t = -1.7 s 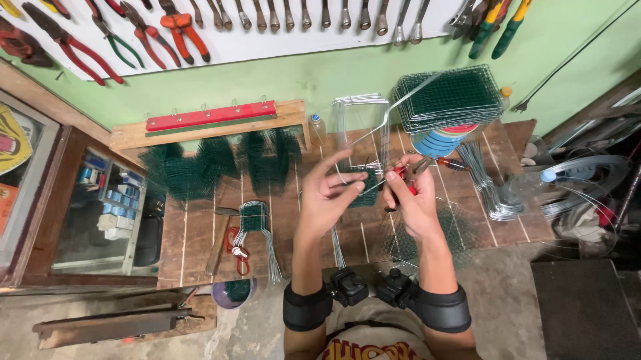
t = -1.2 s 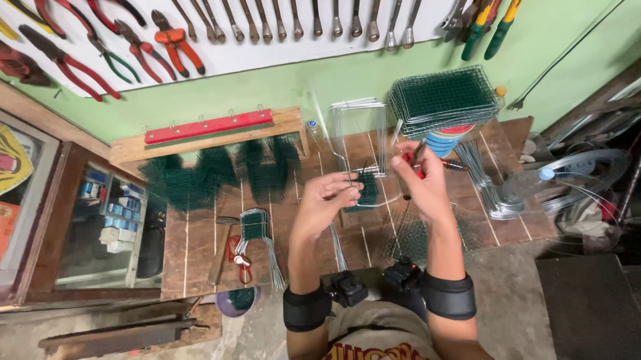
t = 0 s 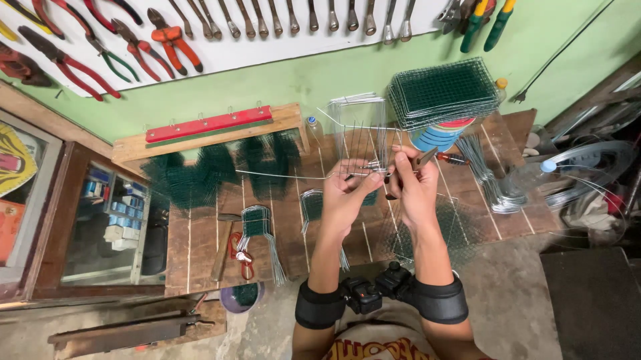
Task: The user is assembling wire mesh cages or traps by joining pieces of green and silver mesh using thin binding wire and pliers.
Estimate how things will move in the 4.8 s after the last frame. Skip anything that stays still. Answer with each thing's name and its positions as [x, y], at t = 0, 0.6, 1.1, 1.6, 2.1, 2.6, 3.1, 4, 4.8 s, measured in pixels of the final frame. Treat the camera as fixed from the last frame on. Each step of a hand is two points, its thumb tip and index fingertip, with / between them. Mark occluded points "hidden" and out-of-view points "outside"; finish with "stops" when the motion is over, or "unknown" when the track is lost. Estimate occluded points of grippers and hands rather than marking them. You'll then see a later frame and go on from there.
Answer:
red-handled pliers: [413, 168] [419, 171] [414, 171] [407, 178] [412, 175] [431, 172] [430, 170] [413, 189] [404, 186]
bent wire frame with green mesh piece: [363, 153] [367, 158] [362, 155] [357, 151] [359, 152] [381, 169] [384, 167] [360, 152] [357, 149]
left hand: [374, 176]/[366, 163] [383, 181]/[375, 168] [374, 176]/[367, 163] [370, 172]/[361, 160] [374, 176]/[368, 160] [387, 194]/[385, 177] [387, 192]/[386, 177] [372, 177]/[367, 159] [367, 175]/[361, 158]
right hand: [400, 155]/[394, 149] [405, 154]/[398, 151] [392, 166]/[398, 144] [384, 174]/[388, 157] [392, 170]/[398, 153] [420, 159]/[417, 159] [422, 154]/[417, 149] [384, 182]/[389, 168] [392, 185]/[380, 168]

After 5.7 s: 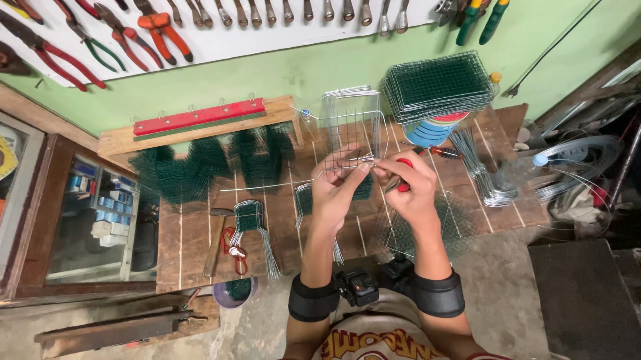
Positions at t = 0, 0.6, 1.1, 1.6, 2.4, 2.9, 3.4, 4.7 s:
red-handled pliers: [402, 176] [413, 178] [406, 176] [405, 173] [404, 173] [406, 176] [412, 168] [400, 171]
bent wire frame with green mesh piece: [354, 141] [360, 142] [361, 145] [359, 143] [358, 142] [361, 143] [367, 158] [353, 140]
left hand: [365, 167]/[357, 145] [372, 170]/[366, 152] [371, 171]/[364, 150] [371, 170]/[364, 150] [374, 170]/[365, 149] [373, 171]/[366, 150] [372, 179]/[369, 159] [368, 168]/[364, 150]
right hand: [379, 170]/[378, 159] [388, 168]/[392, 166] [382, 172]/[384, 172] [384, 171]/[386, 168] [386, 171]/[387, 167] [388, 171]/[387, 168] [391, 163]/[390, 154] [390, 175]/[380, 158]

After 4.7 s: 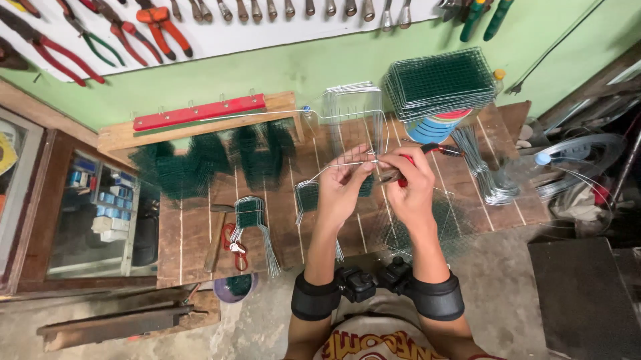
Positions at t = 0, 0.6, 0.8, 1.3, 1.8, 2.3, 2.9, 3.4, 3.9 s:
red-handled pliers: [403, 170] [401, 170] [404, 169] [412, 169] [415, 168] [418, 171] [410, 174] [411, 172] [406, 168]
bent wire frame with green mesh piece: [356, 138] [355, 136] [358, 135] [360, 137] [369, 138] [372, 136] [365, 139] [364, 138] [363, 145]
left hand: [370, 166]/[367, 148] [363, 162]/[361, 149] [367, 163]/[365, 149] [369, 164]/[370, 153] [375, 165]/[376, 156] [380, 168]/[380, 157] [375, 165]/[377, 159] stops
right hand: [393, 173]/[383, 156] [378, 166]/[379, 157] [381, 165]/[386, 157] [379, 167]/[389, 158] [383, 174]/[391, 163] [390, 172]/[395, 163] [385, 170]/[388, 165] [388, 166]/[390, 163] [389, 162]/[395, 169]

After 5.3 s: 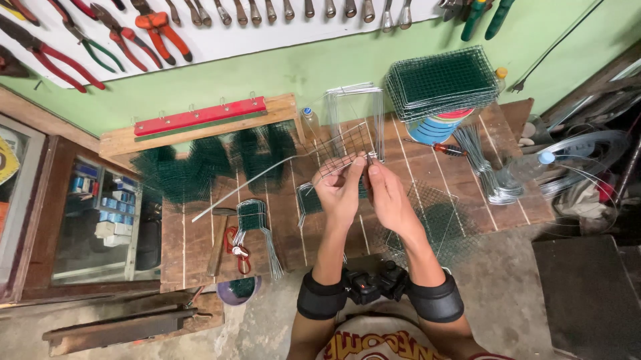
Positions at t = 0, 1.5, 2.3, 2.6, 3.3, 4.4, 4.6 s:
red-handled pliers: [374, 172] [402, 163] [388, 169] [389, 170] [387, 174] stops
bent wire frame with green mesh piece: [345, 148] [358, 140] [354, 144] [353, 145] [352, 159] [354, 152] [354, 152]
left hand: [358, 161]/[355, 155] [371, 169]/[363, 161] [371, 169]/[359, 165] [374, 170]/[368, 166] [370, 171]/[364, 167] stops
right hand: [374, 166]/[368, 183] [382, 167]/[390, 151] [382, 167]/[389, 172] [384, 170]/[391, 173] [378, 168]/[378, 167] [379, 173]/[385, 173] [378, 171]/[390, 176]

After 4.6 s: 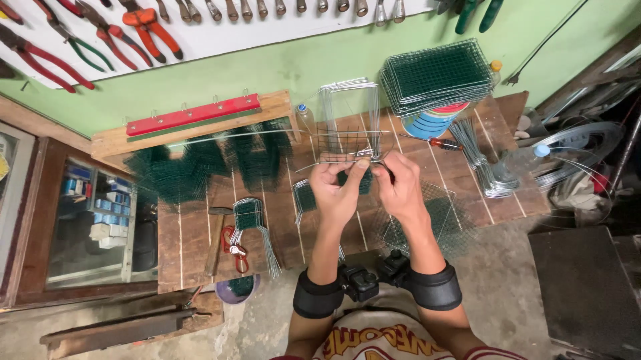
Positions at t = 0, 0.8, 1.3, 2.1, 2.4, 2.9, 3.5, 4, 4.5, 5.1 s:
red-handled pliers: [385, 169] [383, 167] [399, 166] [416, 161] [410, 165] [378, 174] [372, 173] [371, 171] [367, 169] [386, 172]
bent wire frame with green mesh piece: [348, 146] [339, 137] [350, 133] [370, 139] [369, 138] [358, 135] [358, 137] [363, 139] [378, 146] [387, 167]
left hand: [363, 164]/[354, 161] [351, 155]/[343, 151] [358, 156]/[346, 152] [351, 162]/[326, 129] [362, 172]/[357, 146] [353, 172]/[343, 142] [355, 171]/[347, 143] [355, 167]/[349, 143] [348, 166]/[361, 151] [348, 173]/[352, 153]
right hand: [372, 165]/[385, 170] [366, 166]/[383, 163] [382, 159]/[384, 154] [403, 147]/[398, 151] [399, 149]/[392, 150] [378, 180]/[379, 180] [371, 176]/[375, 182] [372, 173]/[376, 182] [369, 171]/[370, 186] [370, 191]/[369, 168]

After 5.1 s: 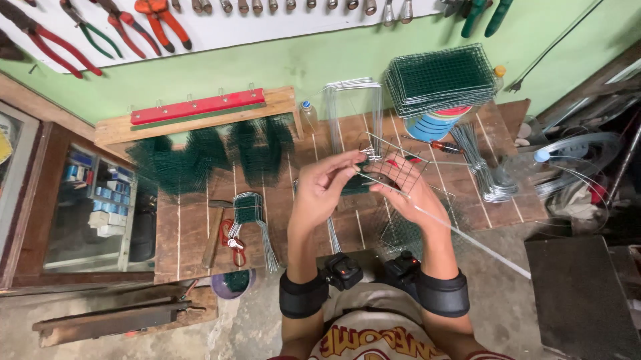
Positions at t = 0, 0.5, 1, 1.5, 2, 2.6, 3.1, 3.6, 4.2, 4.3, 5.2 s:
red-handled pliers: [391, 173] [393, 174] [393, 178] [392, 176] [393, 181] [386, 171] [423, 163] [423, 175] [411, 174] stops
bent wire frame with green mesh piece: [393, 168] [399, 166] [409, 175] [408, 166] [412, 166] [393, 136] [378, 137] [373, 141] [357, 138] [356, 138] [349, 138]
left hand: [353, 172]/[358, 153] [361, 177]/[366, 156] [369, 183]/[377, 161] [370, 179]/[376, 157] [372, 172]/[375, 156] [361, 161]/[361, 145] [354, 162]/[351, 141] [383, 176]/[380, 153] [381, 166]/[378, 145] [379, 166]/[374, 144] [370, 164]/[363, 141]
right hand: [374, 191]/[373, 169] [378, 188]/[378, 167] [382, 189]/[377, 169] [382, 185]/[384, 166] [381, 180]/[380, 166] [373, 172]/[382, 161] [414, 161]/[416, 149] [420, 158]/[418, 163] [404, 162]/[398, 169] [402, 164]/[396, 167] [393, 166]/[390, 173]

